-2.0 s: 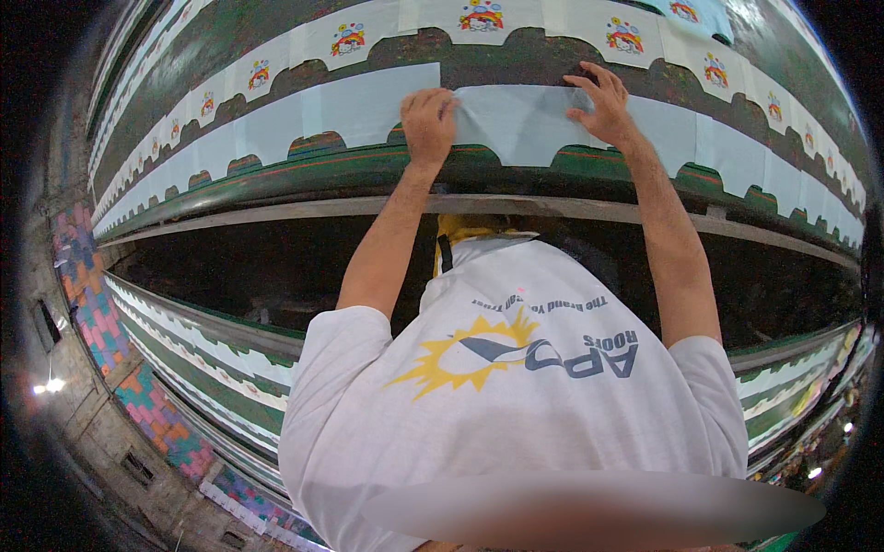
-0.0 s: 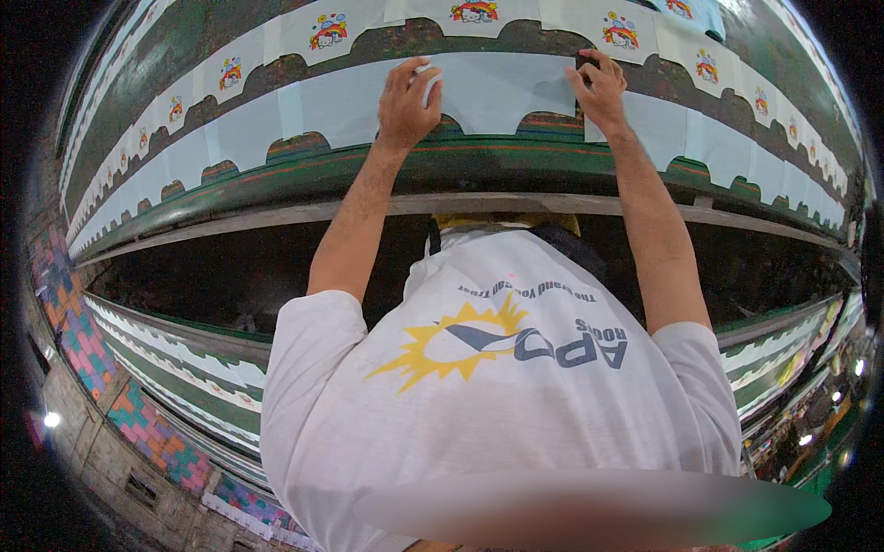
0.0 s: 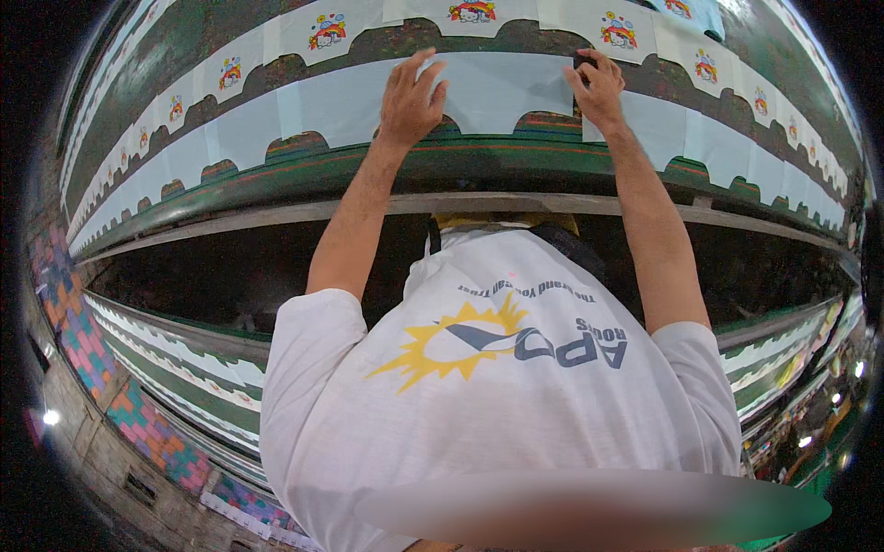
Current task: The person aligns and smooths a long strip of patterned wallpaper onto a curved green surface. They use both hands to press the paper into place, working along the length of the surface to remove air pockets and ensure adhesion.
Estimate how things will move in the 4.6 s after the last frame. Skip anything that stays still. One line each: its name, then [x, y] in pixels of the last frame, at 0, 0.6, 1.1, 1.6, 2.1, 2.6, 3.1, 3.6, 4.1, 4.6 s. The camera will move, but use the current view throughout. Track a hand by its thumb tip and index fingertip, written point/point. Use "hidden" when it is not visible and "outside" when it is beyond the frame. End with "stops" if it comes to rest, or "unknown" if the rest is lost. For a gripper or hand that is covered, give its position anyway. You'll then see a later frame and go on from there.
light blue fabric panel: [489, 91] [467, 82] stops
light blue fabric panel: [644, 127] [644, 127] [658, 127] [624, 105] [623, 101] [621, 99] [618, 98] [631, 102] stops
left hand: [447, 86]/[442, 62] [548, 89]/[522, 52] [571, 87]/[561, 81] [527, 64]/[510, 61] [532, 65]/[517, 64] [536, 66]/[524, 67] [551, 73]/[536, 52] [580, 82]/[550, 48] [669, 113]/[662, 99] [657, 103]/[654, 95]
right hand: [567, 72]/[578, 81] [624, 71]/[618, 66] [659, 112]/[665, 92] [653, 92]/[658, 86] [659, 90]/[663, 89] [660, 90]/[665, 90] [671, 80]/[663, 86] [709, 109]/[701, 103] [721, 135]/[728, 114] [719, 127]/[721, 118]

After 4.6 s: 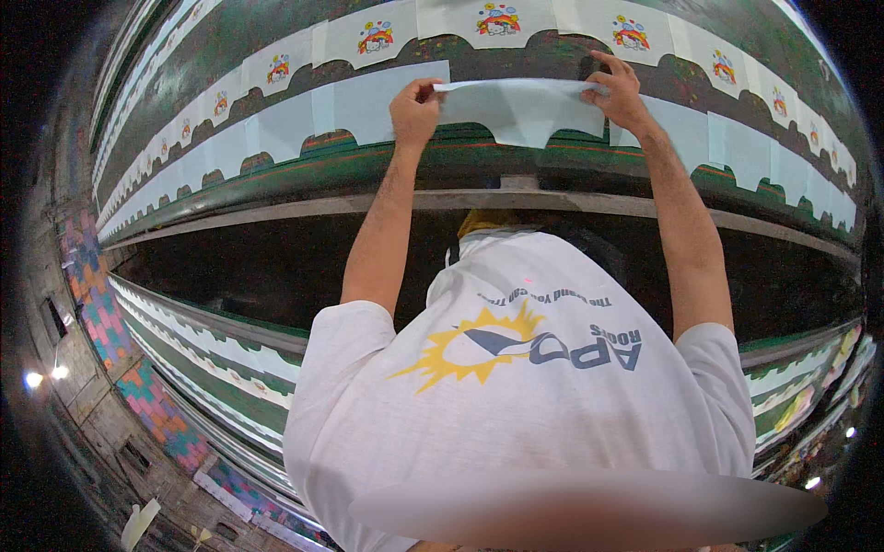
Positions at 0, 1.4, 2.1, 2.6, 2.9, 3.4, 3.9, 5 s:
light blue fabric panel: [522, 110] [505, 93] [494, 92] stops
light blue fabric panel: [673, 134] [673, 134] [673, 134] [664, 136] [658, 134] [664, 134] [655, 128] [629, 102]
left hand: [444, 90]/[440, 83] [423, 78]/[405, 64] [564, 88]/[532, 56] [592, 97]/[588, 85] [597, 95]/[595, 81] [603, 93]/[597, 88] [588, 82]/[585, 79] [562, 78]/[547, 54]
right hand: [587, 94]/[588, 81] [582, 64]/[590, 73] [677, 115]/[680, 106] [673, 116]/[673, 99] [673, 115]/[673, 88] [679, 117]/[675, 90] [681, 119]/[682, 105] [673, 94]/[685, 96]

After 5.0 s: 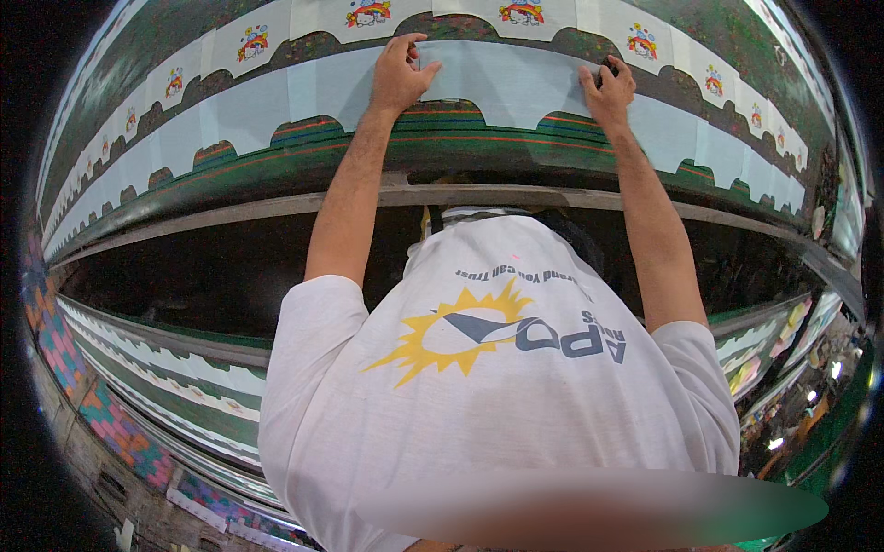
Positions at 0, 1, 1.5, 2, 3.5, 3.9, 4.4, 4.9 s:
light blue fabric panel: [660, 131] [660, 131] [659, 134] [643, 122] [643, 108] [625, 106] stops
light blue fabric panel: [721, 157] [721, 157] [721, 157] [721, 157] [721, 157] [721, 157] [715, 153] [687, 130]
left hand: [441, 62]/[424, 38] [462, 54]/[419, 33] [612, 108]/[607, 98] [570, 62]/[560, 60] [631, 99]/[618, 59] [696, 144]/[690, 117] [693, 121]/[687, 112] [659, 85]/[650, 80]
right hand: [579, 71]/[595, 73] [656, 96]/[657, 86] [660, 114]/[668, 95] [663, 107]/[665, 96] [673, 88]/[661, 92] [712, 124]/[710, 116] [716, 140]/[720, 126] [708, 130]/[711, 122]

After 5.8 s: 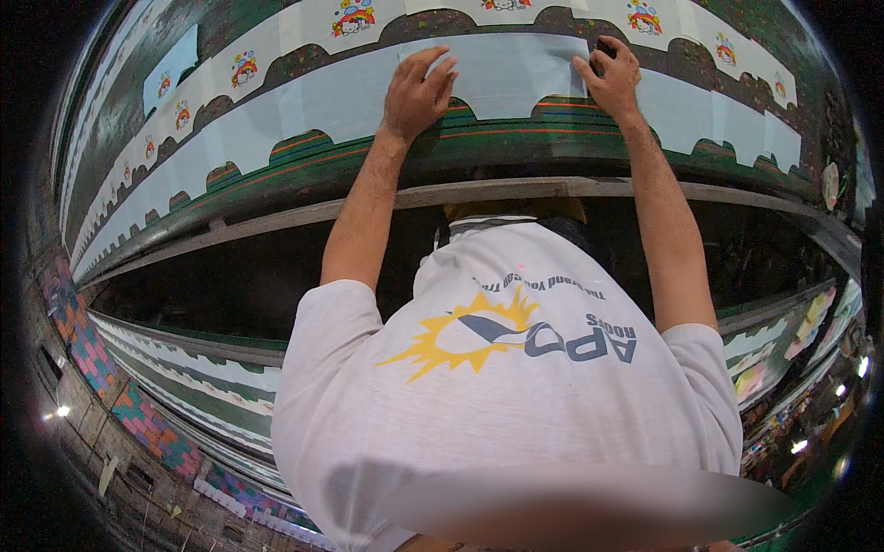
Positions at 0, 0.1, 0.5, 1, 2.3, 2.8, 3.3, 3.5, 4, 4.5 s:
light blue fabric panel: [497, 75] [501, 73] [516, 67] [479, 74] stops
light blue fabric panel: [673, 113] [673, 113] [673, 113] [660, 108] [623, 83] [631, 83] [620, 78] [618, 76] [594, 68] [612, 76]
left hand: [452, 76]/[454, 58] [461, 80]/[462, 53] [511, 91]/[473, 44] [612, 92]/[602, 69] [547, 53]/[533, 43] [577, 69]/[574, 40] [577, 63]/[553, 34] [584, 62]/[557, 37] [542, 52]/[521, 49] [550, 56]/[525, 48]
right hand: [575, 63]/[588, 62] [574, 63]/[588, 64] [561, 61]/[573, 63] [661, 90]/[661, 79] [666, 72]/[673, 68] [669, 68]/[675, 68] [708, 85]/[705, 72] [727, 108]/[726, 93] [717, 112]/[716, 99] [690, 81]/[690, 65]

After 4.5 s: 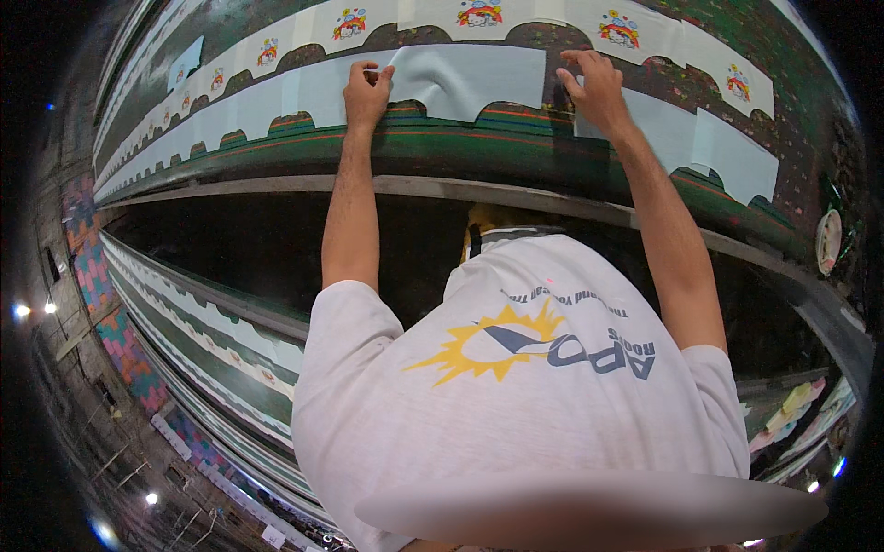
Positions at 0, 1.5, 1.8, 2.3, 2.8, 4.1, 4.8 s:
light blue fabric panel: [652, 128] [652, 128] [652, 128] [652, 128] [652, 128] [609, 101] [605, 101]
left hand: [393, 69]/[374, 65] [396, 75]/[387, 58] [398, 72]/[387, 56] [436, 83]/[420, 48] [564, 105]/[536, 55] [526, 60]/[508, 51] [526, 59]/[501, 45]
right hand: [560, 73]/[565, 55] [541, 89]/[538, 67] [538, 87]/[537, 65] [541, 87]/[540, 68] [650, 121]/[647, 108] [663, 102]/[673, 105] [663, 98]/[674, 105]

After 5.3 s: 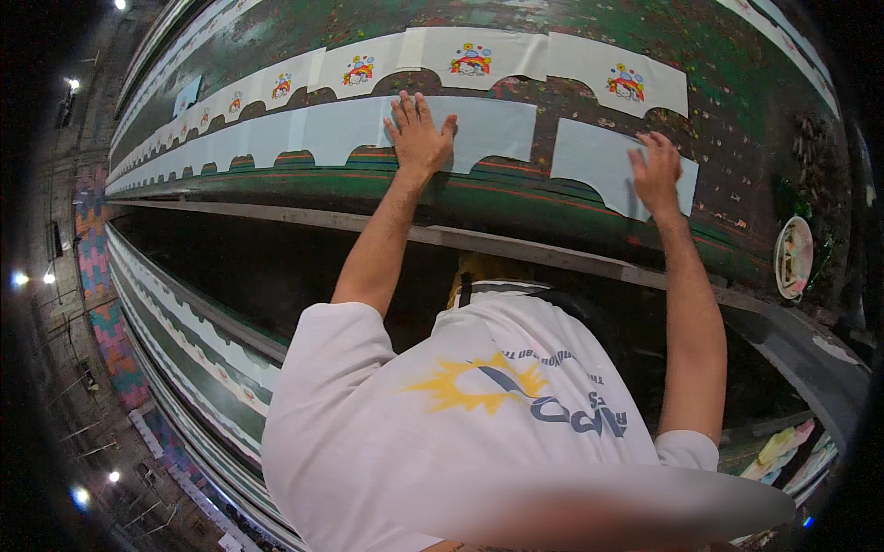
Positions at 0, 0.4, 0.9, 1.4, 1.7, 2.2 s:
light blue fabric panel: [619, 168] [629, 173] [633, 177] [598, 162] [596, 155] [593, 154]
left hand: [454, 117]/[419, 94] [557, 140]/[542, 113] [547, 132]/[552, 120] [510, 118]/[507, 102] [517, 119]/[511, 104] [522, 120]/[514, 102]
right hand: [630, 152]/[639, 135] [673, 177]/[677, 158] [672, 171]/[670, 147] [663, 161]/[662, 154] [661, 158]/[667, 160] [664, 157]/[671, 163]

